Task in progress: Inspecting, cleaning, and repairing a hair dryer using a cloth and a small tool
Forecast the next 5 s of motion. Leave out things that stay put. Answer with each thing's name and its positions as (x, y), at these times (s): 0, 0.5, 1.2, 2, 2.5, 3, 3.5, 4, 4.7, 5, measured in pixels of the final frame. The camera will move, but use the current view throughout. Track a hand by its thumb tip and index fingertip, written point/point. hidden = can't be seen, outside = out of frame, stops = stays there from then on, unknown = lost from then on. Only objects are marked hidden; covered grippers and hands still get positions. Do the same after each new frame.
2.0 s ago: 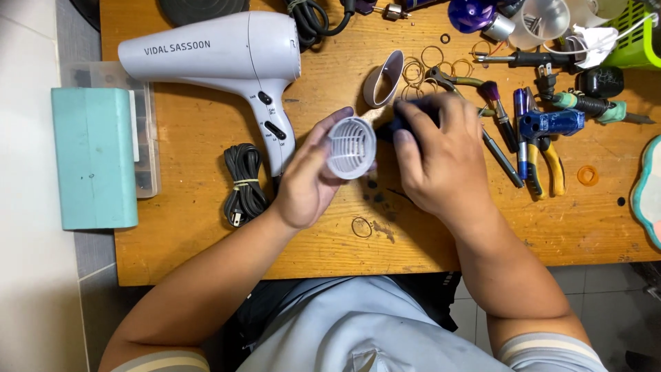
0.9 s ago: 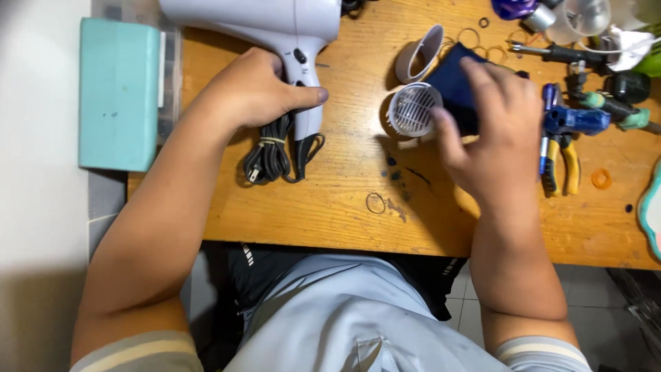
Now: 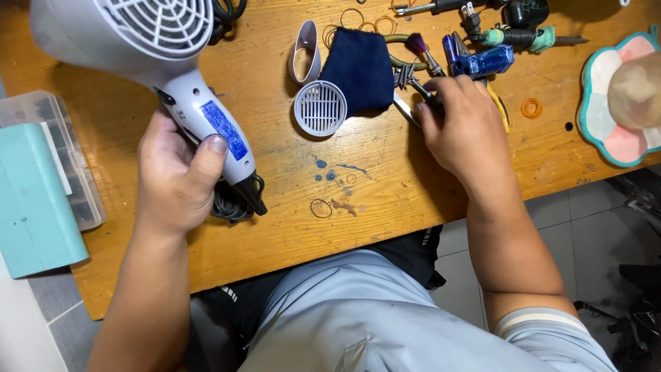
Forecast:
lavender Vidal Sassoon hair dryer: (150, 46) (176, 35) (192, 42) (220, 36) (174, 36) (177, 55) (177, 82) (188, 90) (185, 75) (176, 68)
round slotted filter cover: (320, 109) (320, 109) (320, 109) (320, 109) (320, 109) (320, 109) (320, 109) (320, 109) (320, 109) (283, 84)
dark precision screwdriver: (423, 93) (444, 92) (399, 105) (413, 26) (404, 42) (401, 80) (348, 112) (331, 124) (265, 149) (239, 134)
left hand: (219, 139)/(206, 110) (257, 118)/(238, 104) (262, 132)/(209, 92) (270, 136)/(215, 95) (226, 129)/(210, 107) (222, 150)/(197, 106) (203, 179)/(221, 156) (213, 186)/(230, 176) (237, 168)/(236, 141) (232, 157)/(198, 117)
right hand: (421, 106)/(432, 85) (432, 109)/(438, 91) (370, 128)/(371, 84) (403, 80)/(410, 57) (415, 77)/(411, 64) (431, 66)/(440, 53) (404, 85)/(401, 80) (394, 95)/(387, 90) (329, 131)/(322, 110) (310, 116)/(291, 103)

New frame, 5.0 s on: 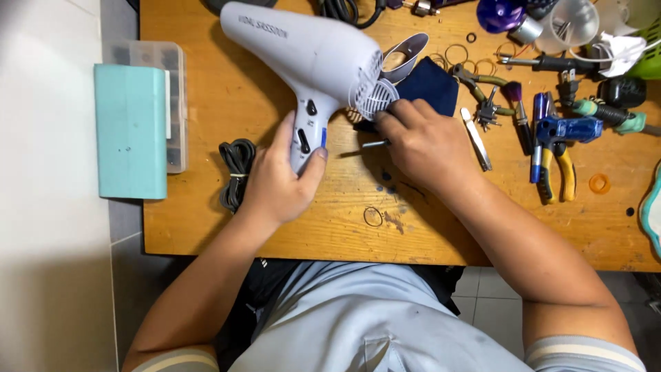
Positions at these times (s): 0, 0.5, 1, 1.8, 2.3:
lavender Vidal Sassoon hair dryer: (315, 67) (311, 73) (309, 83) stops
round slotted filter cover: (378, 99) (447, 71) (415, 45) (411, 41) (411, 41)
lavender concentrator nozzle: (403, 56) (403, 56) (403, 56) (371, 38) hidden
dark precision screwdriver: (378, 144) (505, 64) (466, 19) outside outside
left hand: (322, 152)/(301, 108) (323, 161)/(296, 123) (323, 175)/(294, 137) (333, 188)/(300, 143) (355, 190)/(340, 142)
right hand: (393, 134)/(380, 117) (473, 69)/(467, 80) (443, 22)/(446, 39) (376, 16)/(407, 14) (341, 1)/(368, 7)

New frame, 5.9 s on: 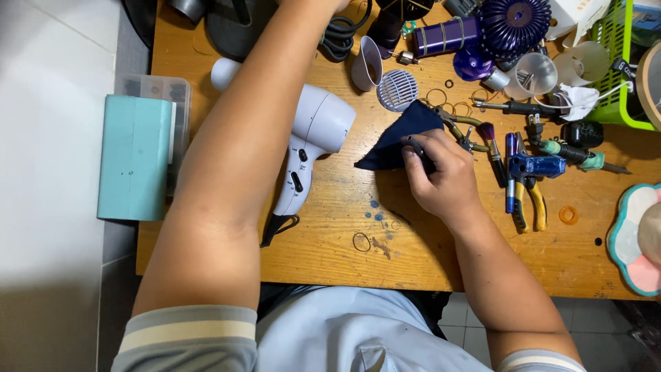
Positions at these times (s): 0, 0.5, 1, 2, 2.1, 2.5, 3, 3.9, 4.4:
dark precision screwdriver: (421, 155) (419, 154) (444, 141) (410, 202) (416, 191) (403, 215) (403, 225) (387, 211) (354, 176)
small metal screwdriver bit: hidden hidden hidden (366, 193) (367, 198) (374, 234) (374, 245) (367, 204) (329, 168)
right hand: (409, 148)/(402, 142) (407, 147)/(404, 138) (412, 146)/(416, 130) (416, 187)/(397, 187) (421, 190)/(400, 184) (394, 213)/(384, 198) (392, 233)/(392, 208) (393, 219)/(385, 197) (364, 186)/(362, 169)

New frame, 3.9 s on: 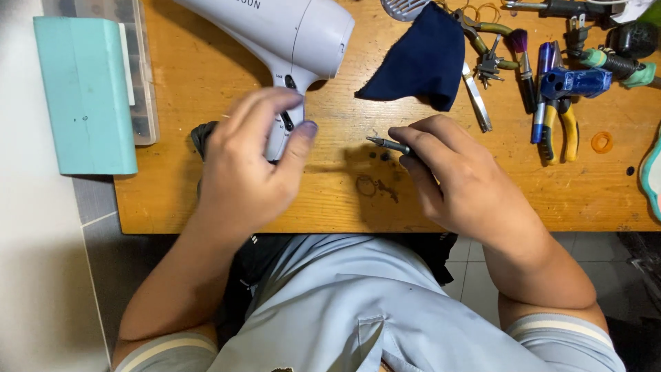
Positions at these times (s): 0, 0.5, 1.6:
lavender Vidal Sassoon hair dryer: (281, 33) (281, 34) (326, 6)
dark precision screwdriver: (398, 147) (355, 109) (383, 90)
small metal screwdriver bit: (373, 139) (325, 101) (360, 82)
left hand: (306, 125)/(299, 102) (293, 96)/(291, 91) (344, 94)/(342, 90)
right hand: (405, 155)/(395, 129) (369, 120)/(365, 100) (398, 101)/(394, 82)

